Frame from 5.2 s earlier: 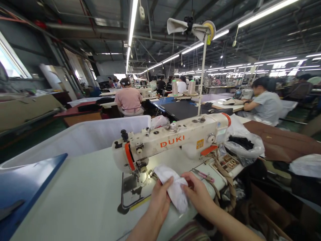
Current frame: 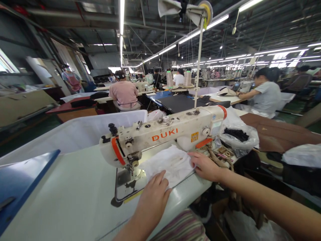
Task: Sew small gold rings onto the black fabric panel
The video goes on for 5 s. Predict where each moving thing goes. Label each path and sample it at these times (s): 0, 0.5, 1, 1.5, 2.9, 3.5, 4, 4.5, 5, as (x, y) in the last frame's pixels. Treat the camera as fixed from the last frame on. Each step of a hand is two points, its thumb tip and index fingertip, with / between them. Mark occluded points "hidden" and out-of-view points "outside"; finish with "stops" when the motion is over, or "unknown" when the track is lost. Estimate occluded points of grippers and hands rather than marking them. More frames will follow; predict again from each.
white wrapping sheet: (170, 166) (172, 168) (175, 180) (175, 188) (176, 196) (179, 198) stops
white tissue liner: hidden hidden (175, 177) (173, 170) (171, 167) (175, 163) (174, 159) (174, 161) (170, 158)
pile of small gold rings: hidden hidden (175, 174) (175, 174) (175, 174) (169, 179) (170, 182) (173, 184) (173, 184)
left hand: (165, 188)/(168, 185) (161, 175)/(164, 163) (177, 212)/(181, 215) (163, 192)/(166, 190) (158, 198)/(158, 189) (162, 192)/(161, 176) (163, 193)/(160, 176) (163, 192)/(158, 174) (174, 168)/(162, 151)
right hand: (198, 168)/(193, 168) (192, 164)/(186, 166) (207, 174)/(201, 175) (206, 175)/(198, 177) (182, 148)/(178, 152) (181, 139)/(175, 144) (180, 134)/(174, 139) (187, 129)/(180, 134) (171, 143)/(169, 141)

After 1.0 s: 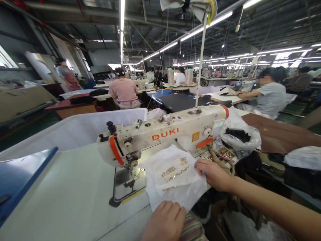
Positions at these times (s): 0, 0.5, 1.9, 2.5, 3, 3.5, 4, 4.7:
white wrapping sheet: (175, 181) (174, 189) (176, 197) (178, 199) (178, 197) (179, 200) stops
white tissue liner: (175, 177) (172, 170) (171, 167) (175, 164) (174, 160) (175, 161) (170, 158) (168, 161)
pile of small gold rings: (175, 173) (175, 173) (175, 173) (168, 180) (170, 183) (174, 186) stops
left hand: (176, 214)/(181, 217) (163, 193)/(166, 191) (157, 199)/(157, 189) (161, 193)/(160, 176) (162, 193)/(159, 176) (162, 192)/(158, 174) (174, 169)/(162, 151) (172, 169)/(169, 155)
right hand: (207, 174)/(201, 176) (206, 176)/(198, 177) (183, 148)/(178, 152) (181, 138)/(175, 144) (181, 133)/(175, 138) (188, 128)/(181, 134) (172, 142)/(170, 141) (175, 164)/(173, 167)

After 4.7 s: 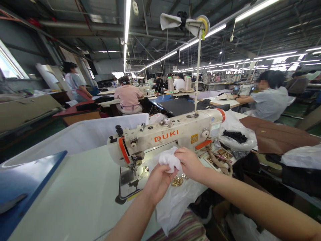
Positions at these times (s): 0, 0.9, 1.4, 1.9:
white wrapping sheet: (180, 193) (175, 186) (176, 184) (173, 185)
pile of small gold rings: (178, 180) (178, 180) (166, 172) (165, 171)
right hand: (175, 163)/(174, 166) (197, 173)/(194, 164) (192, 160)/(190, 158) (189, 159)/(188, 155)

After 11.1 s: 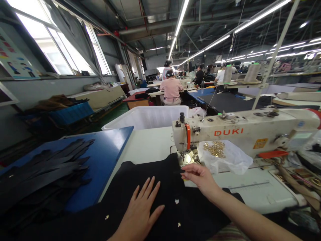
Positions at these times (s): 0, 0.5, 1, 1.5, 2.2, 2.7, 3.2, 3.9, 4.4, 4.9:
short black strip: (184, 171) (178, 187) (179, 186) (170, 168) (175, 168) (176, 167) (176, 168) (176, 175) stops
small gold ring: hidden hidden hidden hidden hidden hidden (207, 158) (182, 170) (180, 174) (179, 174)
left hand: (161, 205)/(161, 183) (176, 194)/(174, 184) (179, 185)/(178, 186) (171, 166)/(168, 169) (177, 166)/(173, 169) (178, 166)/(174, 168) (177, 167)/(175, 169) (177, 173)/(176, 176) (179, 176)/(179, 179) (178, 173)/(176, 174)
right hand: (183, 176)/(182, 171) (182, 190)/(180, 184) (183, 188)/(181, 183) (204, 163)/(200, 162) (208, 148)/(207, 150) (206, 150)/(206, 152) (208, 158)/(206, 160) (183, 173)/(183, 173) (182, 178)/(180, 176) (178, 174)/(180, 174)

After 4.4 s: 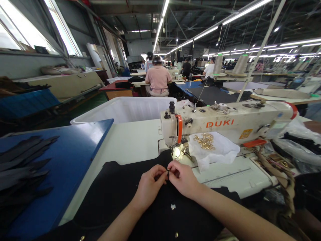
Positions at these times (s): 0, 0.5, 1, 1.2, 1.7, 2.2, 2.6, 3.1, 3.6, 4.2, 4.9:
black fabric panel: (155, 202) (155, 202) (155, 202) (155, 202) (155, 202) (155, 202) (155, 202) (155, 202) (155, 202) (156, 207) (155, 216)
short black strip: (167, 171) (166, 172) (166, 170) (165, 173) (167, 175) (168, 170) (168, 170) (170, 172) (170, 172) (170, 172) (170, 164)
left hand: (168, 173)/(167, 176) (167, 170)/(164, 172) (167, 173)/(166, 168) (168, 173)/(166, 172) (166, 175)/(164, 177) (168, 173)/(166, 167) (169, 173)/(167, 172) (169, 173)/(167, 173) (170, 174)/(167, 174) (167, 172)/(170, 160) (168, 172)/(169, 165)
right hand: (171, 175)/(168, 173) (166, 171)/(168, 170) (168, 170)/(169, 169) (167, 172)/(169, 171) (169, 175)/(169, 176) (171, 170)/(171, 172) (170, 171)/(171, 172) (172, 173)/(170, 172) (172, 173)/(170, 175) (174, 173)/(174, 174) (173, 165)/(172, 168)

